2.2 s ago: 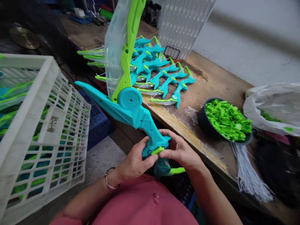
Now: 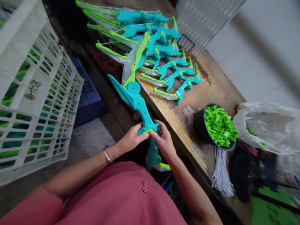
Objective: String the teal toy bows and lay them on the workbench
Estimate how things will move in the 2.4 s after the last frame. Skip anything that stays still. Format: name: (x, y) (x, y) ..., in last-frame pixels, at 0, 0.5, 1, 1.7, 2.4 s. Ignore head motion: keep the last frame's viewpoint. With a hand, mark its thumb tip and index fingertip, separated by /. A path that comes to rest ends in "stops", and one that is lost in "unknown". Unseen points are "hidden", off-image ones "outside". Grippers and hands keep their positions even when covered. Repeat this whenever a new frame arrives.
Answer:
teal and green toy bow: (146, 119) (134, 127) (130, 139) (139, 143) (132, 144)
left hand: (150, 134)/(152, 128) (143, 140)/(141, 132) (142, 144)/(148, 137) (152, 148)/(156, 144) (146, 150)/(148, 147)
right hand: (148, 132)/(152, 122) (208, 147)/(203, 149) (218, 159)/(218, 160) (156, 157)/(155, 160) (181, 119)/(178, 119)

